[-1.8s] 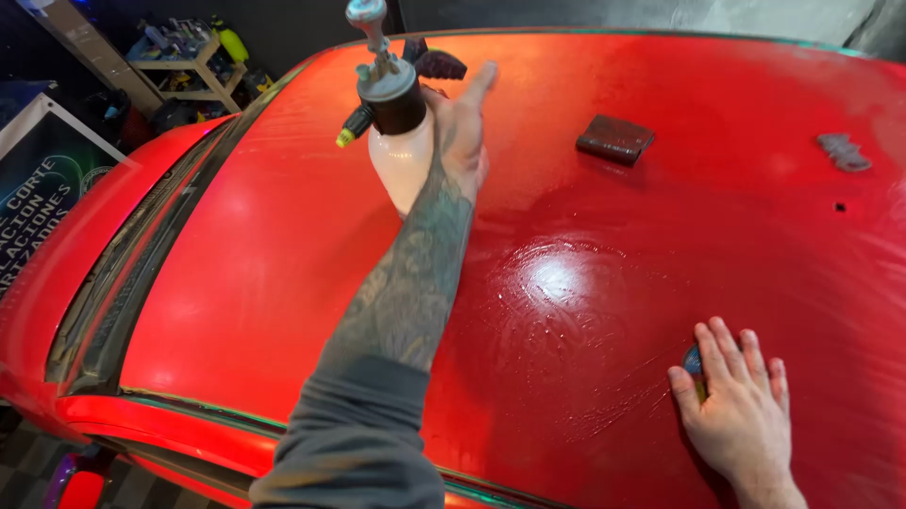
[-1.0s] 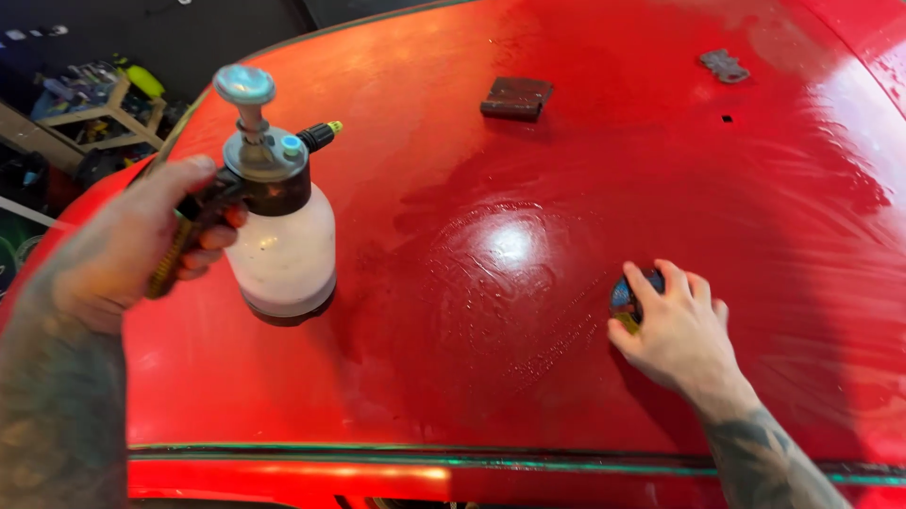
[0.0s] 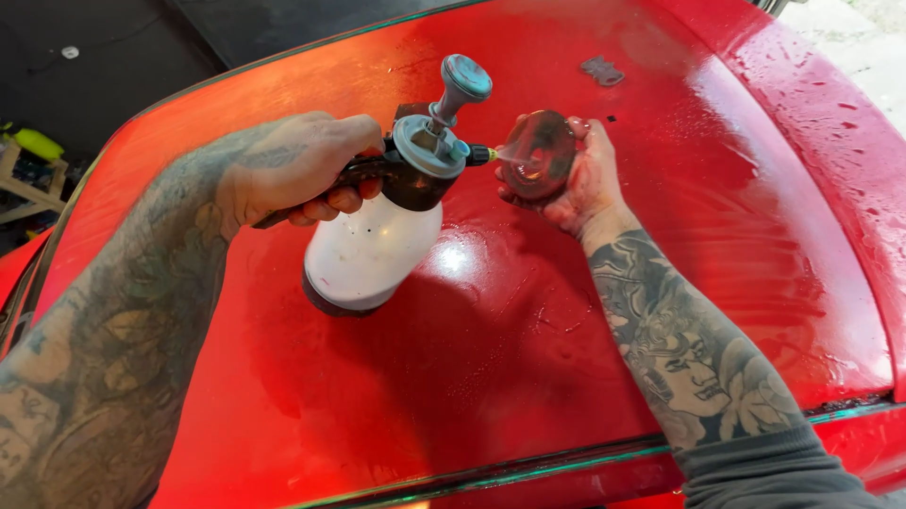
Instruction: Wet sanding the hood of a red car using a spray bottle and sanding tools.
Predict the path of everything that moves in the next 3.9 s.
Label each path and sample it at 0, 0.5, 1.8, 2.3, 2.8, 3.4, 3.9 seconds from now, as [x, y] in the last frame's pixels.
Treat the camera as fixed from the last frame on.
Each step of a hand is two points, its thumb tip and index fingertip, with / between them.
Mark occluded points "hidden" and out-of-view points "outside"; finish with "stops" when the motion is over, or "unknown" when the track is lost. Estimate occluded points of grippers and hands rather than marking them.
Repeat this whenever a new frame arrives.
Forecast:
white pump spray bottle: [385, 223] [218, 295] [110, 288] stops
round blue-backed sanding pad: [537, 156] [569, 186] [450, 207] [420, 239] [390, 271] hidden hidden
left hand: [375, 138]/[361, 192] [196, 234]/[173, 282] [92, 384]/[71, 346] [426, 260]/[398, 224] [401, 280]/[387, 240] [389, 258]/[374, 224] [426, 304]/[403, 260]
right hand: [575, 119]/[524, 121] [598, 153]/[550, 156] [435, 256]/[423, 224] [470, 277]/[471, 229] [544, 317]/[557, 262] [655, 346]/[688, 299] [678, 338]/[703, 292]

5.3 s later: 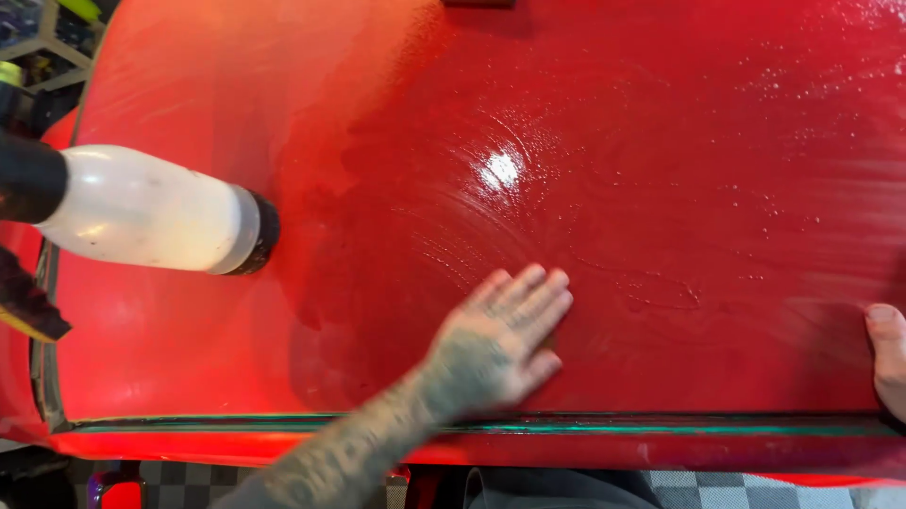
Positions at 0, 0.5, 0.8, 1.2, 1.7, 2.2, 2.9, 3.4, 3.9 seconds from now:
left hand: [542, 328]/[541, 258] [528, 218]/[509, 158] [577, 238]/[568, 169] [646, 182]/[637, 123] [655, 178]/[654, 118] [737, 161]/[749, 97] [824, 156]/[848, 95] outside [683, 265]/[697, 203]

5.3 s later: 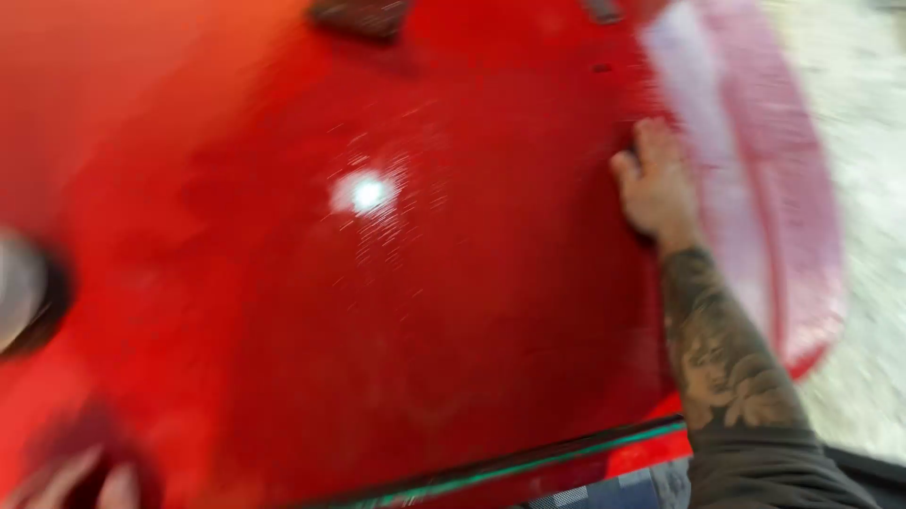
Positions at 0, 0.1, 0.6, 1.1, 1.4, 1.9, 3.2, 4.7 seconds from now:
round blue-backed sanding pad: [612, 175] [611, 170] [584, 164] [579, 173] [582, 171] [585, 172] [593, 178] [552, 206]
left hand: [143, 426]/[121, 418] [136, 433]/[112, 424] [79, 396]/outside [115, 389]/[19, 373] [112, 387]/[16, 373] [111, 381]/[15, 362] [117, 416]/[39, 411] [163, 395]/[76, 367]
right hand: [606, 199]/[622, 155] [596, 180]/[616, 135] [588, 211]/[577, 183] [570, 185]/[574, 143] [570, 182]/[584, 142] [572, 187]/[582, 142] [579, 190]/[589, 141] [537, 206]/[551, 152]

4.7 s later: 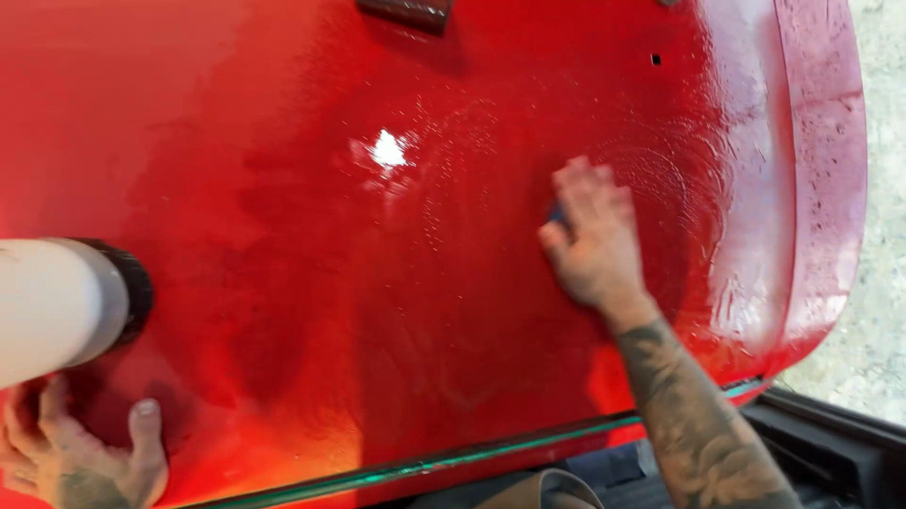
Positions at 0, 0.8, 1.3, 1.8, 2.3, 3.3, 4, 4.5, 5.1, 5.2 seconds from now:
round blue-backed sanding pad: [561, 218] [466, 171] [466, 175] [462, 182] [450, 154] [363, 220] hidden hidden hidden hidden
right hand: [544, 216]/[566, 160] [450, 174]/[467, 117] [452, 201]/[466, 142] [447, 205]/[459, 146] [431, 177]/[442, 118] [351, 273]/[326, 217] [326, 324]/[305, 272] [306, 415]/[266, 369] [381, 335]/[366, 286] [381, 378]/[356, 336]

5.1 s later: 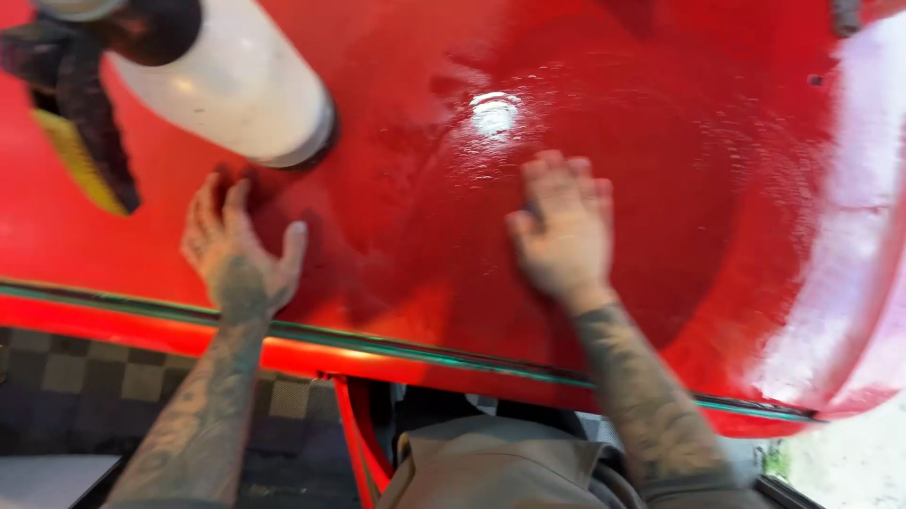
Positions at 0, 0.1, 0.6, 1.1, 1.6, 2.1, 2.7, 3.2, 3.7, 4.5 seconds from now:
right hand: [511, 259]/[514, 211] [499, 297]/[491, 252] [545, 293]/[551, 244] [540, 284]/[545, 236] [553, 323]/[571, 270] [590, 253]/[616, 206] [603, 259]/[632, 209] [572, 292]/[587, 242] [603, 250]/[632, 202] [634, 265]/[667, 222]

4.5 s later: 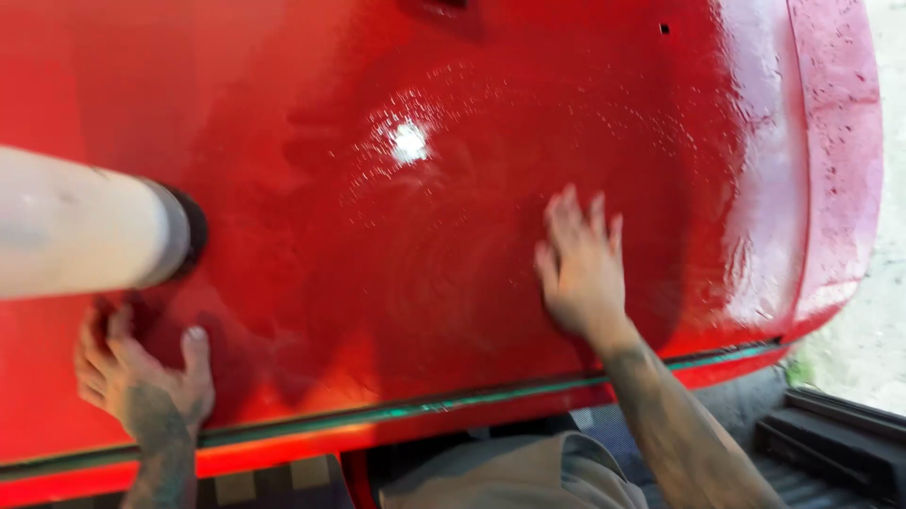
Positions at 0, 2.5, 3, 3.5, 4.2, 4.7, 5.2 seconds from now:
right hand: [529, 253]/[544, 203] [615, 114]/[638, 73] [602, 78]/[612, 48] [556, 57]/[574, 5] [552, 57]/[569, 3] [562, 75]/[576, 20] [576, 41]/outside

